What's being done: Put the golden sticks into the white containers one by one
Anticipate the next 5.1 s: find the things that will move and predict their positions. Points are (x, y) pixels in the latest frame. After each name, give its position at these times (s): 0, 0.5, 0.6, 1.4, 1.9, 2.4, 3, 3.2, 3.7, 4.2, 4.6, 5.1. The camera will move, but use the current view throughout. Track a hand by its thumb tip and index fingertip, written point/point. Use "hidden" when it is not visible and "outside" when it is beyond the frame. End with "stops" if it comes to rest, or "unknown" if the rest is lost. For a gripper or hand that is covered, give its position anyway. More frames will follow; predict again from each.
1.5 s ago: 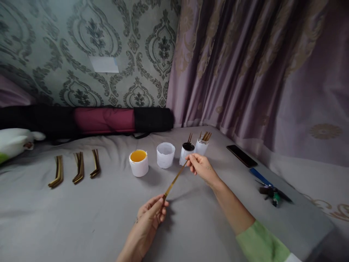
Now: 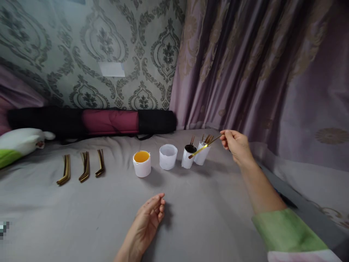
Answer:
golden stick: (205, 146) (205, 140) (204, 140) (196, 144) (195, 145) hidden hidden hidden hidden hidden hidden hidden
right hand: (225, 129)/(221, 133) (225, 122)/(220, 125) (223, 122)/(218, 125) (206, 129)/(201, 132) (200, 134)/(196, 137) (198, 137)/(194, 140) (197, 138)/(194, 144) (197, 139)/(194, 145) (197, 141)/(193, 145) (198, 141)/(194, 145) (201, 141)/(196, 142) (198, 144)/(194, 147)

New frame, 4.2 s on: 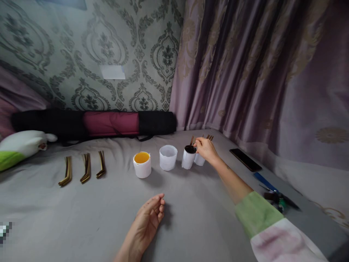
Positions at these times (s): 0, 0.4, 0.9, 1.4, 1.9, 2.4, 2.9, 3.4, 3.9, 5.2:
left hand: (161, 199)/(163, 195) (161, 198)/(163, 195) (160, 197)/(162, 195) (160, 197)/(161, 195) (158, 195)/(159, 195) (156, 193)/(157, 193) (141, 183)/(141, 184) (120, 175)/(121, 175) (102, 172)/(104, 171) (101, 169)/(103, 169)
right hand: (197, 141)/(194, 145) (200, 142)/(196, 142) (197, 145)/(194, 147) (181, 161)/(178, 166) (167, 177)/(166, 184) stops

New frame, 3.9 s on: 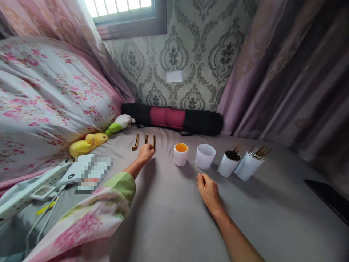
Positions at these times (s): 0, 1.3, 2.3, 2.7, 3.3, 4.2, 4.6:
left hand: (153, 149)/(154, 150) (153, 148)/(154, 148) (152, 150)/(154, 149) (153, 148)/(154, 148) (157, 148)/(156, 148) (161, 155)/(162, 154) (161, 157)/(161, 156)

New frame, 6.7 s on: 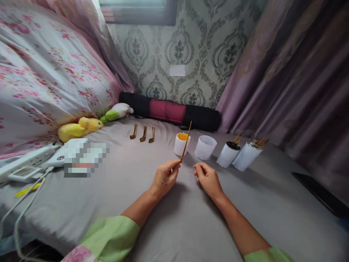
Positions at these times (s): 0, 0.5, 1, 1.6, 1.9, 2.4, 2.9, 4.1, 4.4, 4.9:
golden stick: (186, 143) (196, 153) (200, 159) (200, 161) (200, 161) (202, 161) (203, 161) (204, 161) (203, 163) (202, 165)
left hand: (179, 166)/(184, 162) (181, 171)/(188, 167) (181, 175)/(189, 172) (180, 176)/(190, 173) (182, 175)/(190, 174) (184, 174)/(188, 173) stops
right hand: (197, 165)/(194, 168) (199, 163)/(193, 163) (202, 161)/(194, 163) (200, 162)/(195, 164) (200, 162)/(195, 164) (201, 162)/(195, 163) (201, 163)/(195, 164) (202, 162)/(196, 164) (207, 161)/(200, 162) (213, 159)/(206, 160)

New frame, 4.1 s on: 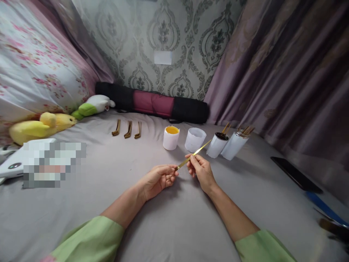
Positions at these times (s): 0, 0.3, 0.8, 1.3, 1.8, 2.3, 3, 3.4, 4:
golden stick: (194, 154) (193, 156) (192, 158) (191, 159) (192, 159) (192, 161) (215, 153) (239, 138) (250, 128)
left hand: (175, 171)/(178, 167) (175, 172)/(178, 168) (175, 172)/(177, 168) (174, 172)/(176, 168) (174, 172)/(176, 167) (175, 170)/(177, 168) (170, 167)/(171, 165) stops
right hand: (192, 155)/(187, 158) (197, 153)/(190, 155) (203, 151)/(197, 153) (210, 148)/(204, 150) (213, 148)/(208, 150) (214, 149)/(210, 151) (242, 141)/(238, 145) (274, 128)/(269, 130) (285, 112)/(276, 116)

